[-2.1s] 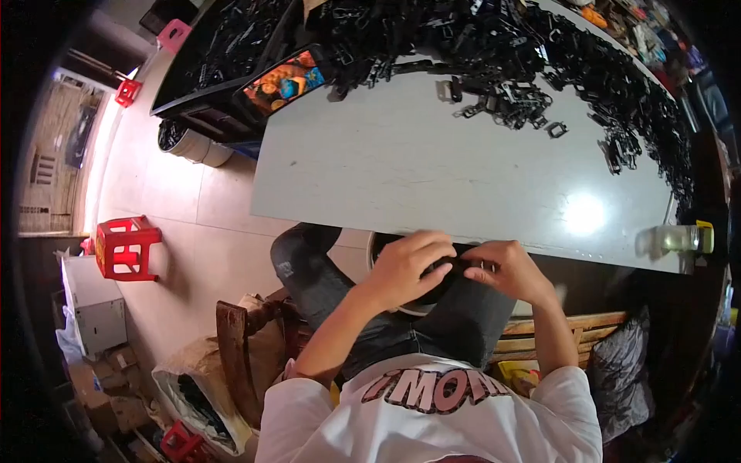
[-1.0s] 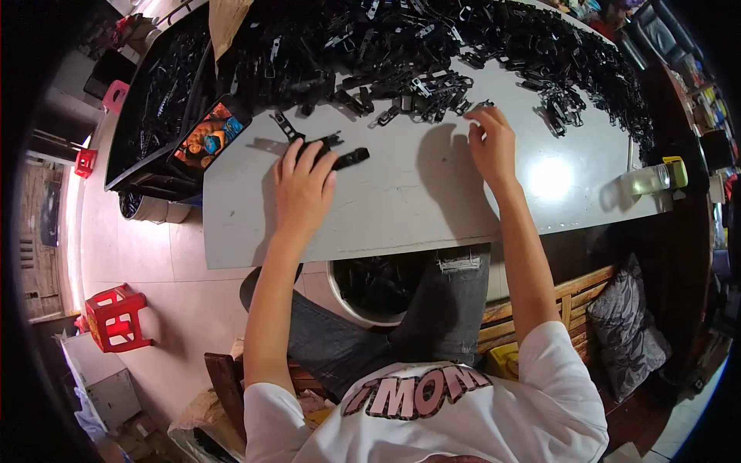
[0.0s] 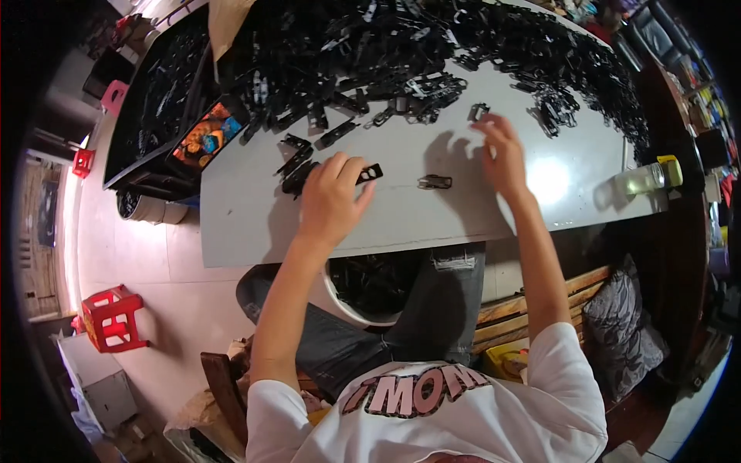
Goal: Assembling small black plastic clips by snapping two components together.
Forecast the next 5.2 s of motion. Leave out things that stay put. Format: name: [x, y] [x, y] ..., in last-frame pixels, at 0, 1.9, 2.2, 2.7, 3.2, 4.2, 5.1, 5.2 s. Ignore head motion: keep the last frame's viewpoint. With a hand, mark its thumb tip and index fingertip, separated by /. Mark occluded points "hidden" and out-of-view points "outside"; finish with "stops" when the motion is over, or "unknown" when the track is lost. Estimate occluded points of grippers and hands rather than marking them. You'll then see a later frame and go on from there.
long black clip levers: [367, 174] [392, 211] [385, 215] [382, 218] [367, 217] hidden hidden hidden
black clip frame: [435, 182] [411, 211] [407, 215] [402, 221] [383, 221] hidden hidden hidden
black clip frame: [477, 112] [414, 214] hidden hidden hidden hidden hidden hidden
long black clip levers: hidden hidden hidden hidden hidden [345, 175] [360, 211] [358, 210]
left hand: [367, 184]/[362, 168] [392, 222]/[388, 202] [393, 218]/[390, 195] [386, 223]/[387, 203] [367, 213]/[368, 205] [351, 184]/[340, 173] [369, 210]/[366, 191] [368, 210]/[365, 191]
right hand: [487, 147]/[473, 127] [417, 220]/[409, 199] [408, 227]/[400, 204] [394, 233]/[409, 225] [383, 173]/[392, 166] [416, 132]/[424, 132] [479, 164]/[483, 158] [475, 165]/[478, 155]

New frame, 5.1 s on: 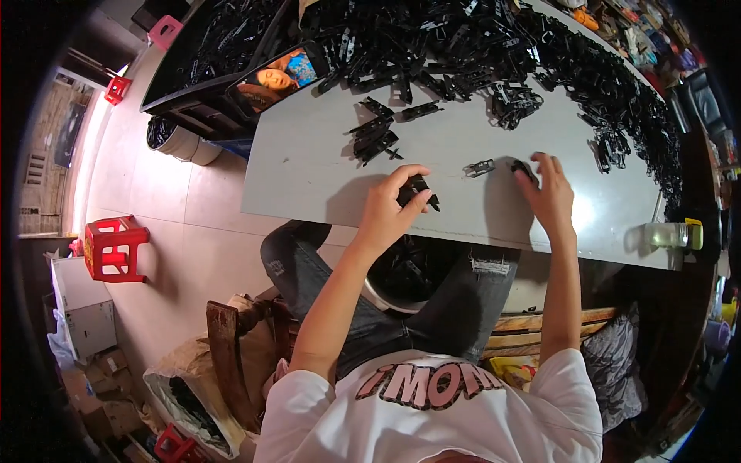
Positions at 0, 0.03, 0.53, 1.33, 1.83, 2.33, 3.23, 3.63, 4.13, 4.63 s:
long black clip levers: [417, 191] [415, 190] [409, 190] [423, 192] [418, 191] [408, 198] [386, 202] [382, 203] hidden hidden
black clip frame: [479, 169] [479, 169] [476, 169] [450, 194] [442, 196] [428, 206] hidden hidden hidden hidden
black clip frame: [524, 172] [522, 172] [480, 164] [457, 196] hidden hidden hidden hidden hidden hidden
black clip frame: hidden hidden hidden hidden hidden hidden [533, 127] [473, 164] [463, 179] [463, 179]
left hand: [427, 193]/[427, 174] [426, 192]/[426, 173] [422, 191]/[422, 171] [434, 198]/[431, 177] [429, 193]/[429, 174] [415, 190]/[415, 187] [400, 199]/[399, 195] [398, 199]/[398, 194] [372, 155]/[371, 148] [395, 158]/[390, 129]
right hand: [531, 174]/[535, 169] [528, 174]/[532, 166] [492, 177]/[483, 156] [456, 203]/[448, 182] [441, 206]/[448, 194] [446, 198]/[446, 201] [527, 127]/[532, 123] [490, 186]/[484, 175] [524, 141]/[521, 134] [539, 115]/[536, 97]

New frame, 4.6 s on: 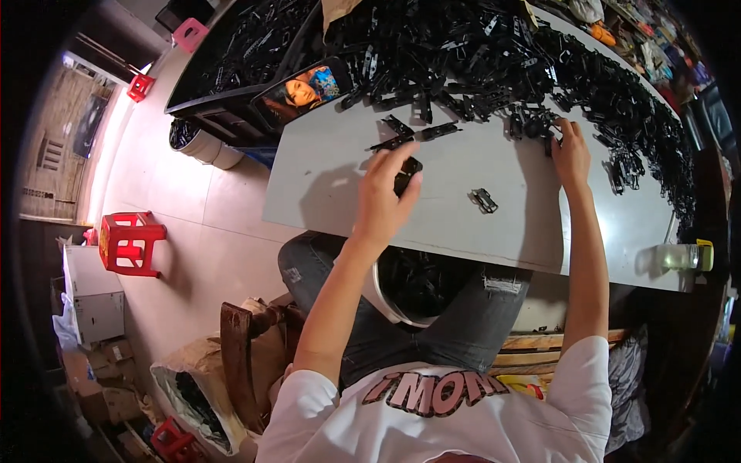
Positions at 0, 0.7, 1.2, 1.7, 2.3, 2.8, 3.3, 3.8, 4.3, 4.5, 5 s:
long black clip levers: [406, 175] [432, 211] [433, 212] [432, 211] [432, 213] [431, 218] hidden hidden hidden hidden hidden
black clip frame: [483, 200] [483, 200] [488, 198] [467, 214] [460, 218] [458, 224] hidden hidden hidden hidden hidden
black clip frame: hidden [524, 197] [493, 203] [474, 219] [466, 221] hidden hidden hidden hidden hidden hidden
long black clip levers: hidden [391, 155] [391, 155] [391, 155] [391, 155] [391, 155] [391, 155] [401, 163] [438, 200] [436, 208] [439, 210]
black clip frame: [546, 146] [546, 146] [546, 146] [546, 146] [546, 146] [546, 146] [546, 146] [553, 142] [525, 182] [527, 202] [507, 204]
left hand: [419, 177]/[415, 149] [434, 213]/[433, 194] [438, 216]/[436, 196] [441, 219]/[441, 198] [441, 221]/[444, 198] [443, 222]/[446, 202] [440, 259]/[446, 239] [393, 177]/[393, 163] [434, 207]/[433, 197] [434, 210]/[433, 200] [439, 212]/[439, 201]
right hand: [559, 138]/[558, 120] [518, 198]/[526, 186] [486, 204]/[494, 190] [467, 222]/[467, 202] [463, 226]/[461, 206] [452, 240]/[460, 225] [480, 256]/[481, 243] [550, 141]/[557, 136] [530, 181]/[530, 171] [525, 189]/[528, 186] [536, 149]/[523, 132]

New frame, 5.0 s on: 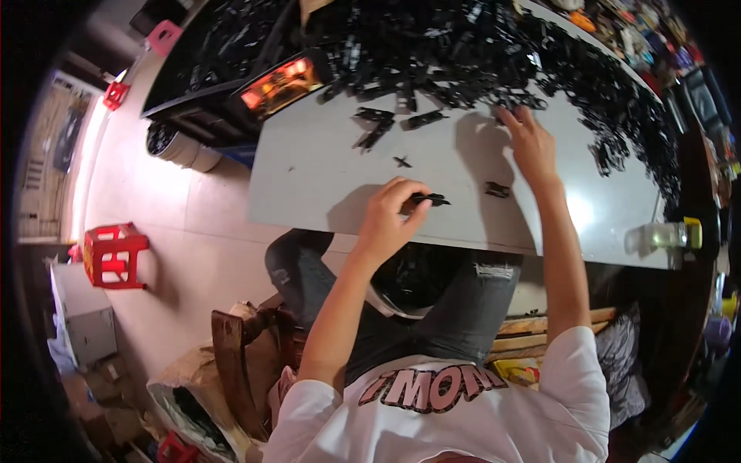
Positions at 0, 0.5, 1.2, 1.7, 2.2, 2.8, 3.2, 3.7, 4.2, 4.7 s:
black clip frame: [497, 190] [497, 190] [475, 201] [443, 206] [446, 209] hidden hidden hidden hidden hidden
black clip frame: [504, 115] [509, 167] [481, 200] hidden hidden hidden hidden hidden hidden hidden
long black clip levers: [374, 134] [374, 134] [374, 134] [374, 134] [374, 134] [374, 127] [377, 140] [412, 195] [424, 195] [431, 198]
black clip frame: hidden hidden hidden hidden hidden [499, 119] [498, 133] [475, 174] stops
black clip frame: hidden hidden hidden hidden hidden hidden hidden hidden [492, 162] [480, 178]
left hand: [425, 202]/[424, 191] [423, 208]/[425, 192] [430, 193]/[425, 191] [435, 193]/[431, 183] [434, 205]/[437, 188] [373, 139]/[369, 130] [377, 154]/[376, 128] [417, 190]/[416, 174] [426, 201]/[423, 180] [431, 203]/[429, 182]
right hand: [517, 133]/[503, 117] [507, 175]/[505, 154] [474, 206]/[472, 187] [448, 212]/[442, 190] [441, 219]/[448, 215] [499, 121]/[502, 117] [492, 142]/[491, 129] [512, 111]/[510, 104] [499, 167]/[496, 148] [480, 190]/[478, 172]

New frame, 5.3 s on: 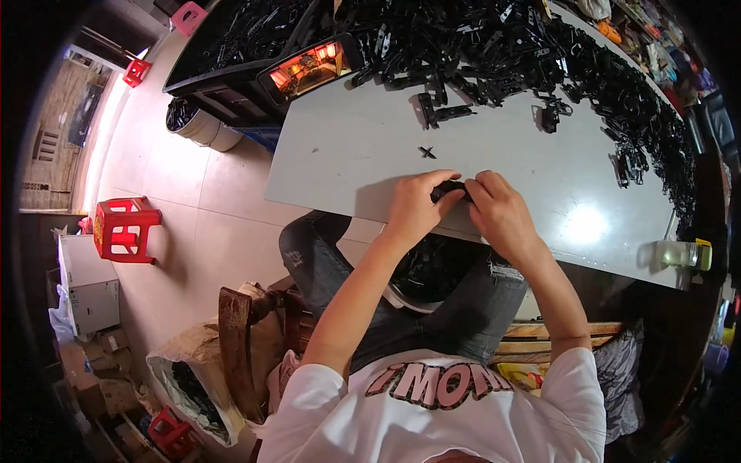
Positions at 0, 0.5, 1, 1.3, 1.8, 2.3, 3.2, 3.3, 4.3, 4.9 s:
long black clip levers: [448, 190] [441, 191] [420, 184] [406, 149] hidden hidden hidden hidden hidden hidden
black clip frame: [468, 192] [463, 196] [433, 191] [416, 161] hidden hidden hidden hidden hidden hidden
long black clip lever: [454, 112] [454, 112] [454, 112] [454, 112] [450, 112] [457, 111] [452, 177] [452, 181] [445, 194] [443, 196]
black clip frame: hidden hidden hidden [502, 91] [517, 145] [517, 145] [517, 145] [517, 145] [508, 190] [475, 201]
black clip frame: hidden hidden hidden hidden hidden [552, 110] [503, 177] [503, 181] [510, 195] [480, 206]
left hand: [456, 194]/[458, 173] [446, 193]/[454, 176] [421, 165]/[425, 173] [416, 132]/[416, 130] [423, 133]/[428, 114] [438, 133]/[439, 111] [449, 183]/[451, 165] [448, 187]/[449, 170] [448, 198]/[448, 188] [449, 204]/[453, 185]
right hand: [476, 205]/[469, 182] [462, 208]/[468, 207] [484, 136]/[488, 133] [502, 99]/[504, 91] [575, 120]/[574, 109] [553, 111]/[552, 99] [510, 183]/[500, 163] [509, 187]/[499, 167] [503, 194]/[511, 181] [473, 209]/[473, 189]

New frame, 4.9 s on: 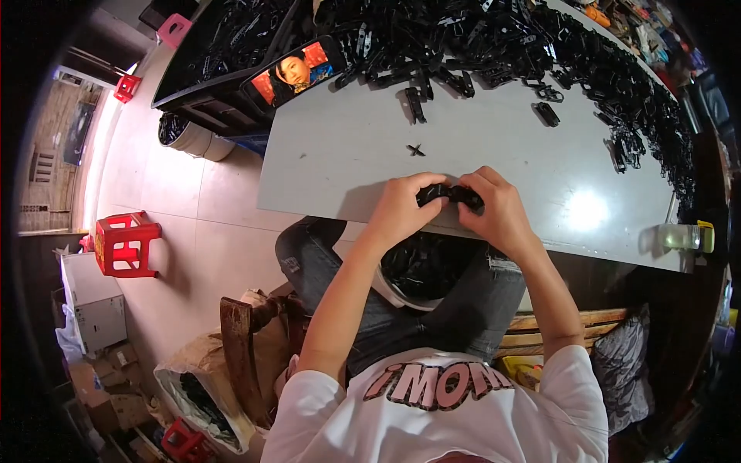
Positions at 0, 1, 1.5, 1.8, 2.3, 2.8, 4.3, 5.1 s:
long black clip lever: [415, 104] [415, 104] [415, 104] [415, 104] [424, 129] [438, 148] [442, 182] [438, 169]
black clip frame: [546, 113] [546, 113] [546, 113] [546, 113] [547, 116] [486, 163] stops
bunch of black clip frames: [625, 148] [625, 148] [625, 148] [625, 148] [625, 148] [621, 152] [517, 126] [517, 126]
left hand: [441, 201]/[443, 181] [443, 200]/[449, 179] [449, 256]/[456, 235] [408, 149]/[425, 129] [406, 140]/[412, 124] [421, 158]/[423, 140] [435, 189]/[437, 172] [431, 179]/[431, 161]
right hand: [465, 205]/[464, 184] [451, 214]/[460, 203] [498, 176]/[497, 169] [552, 111]/[548, 98] [548, 111]/[546, 95] [613, 126]/[627, 119] [520, 162]/[527, 147] [521, 185]/[534, 164]

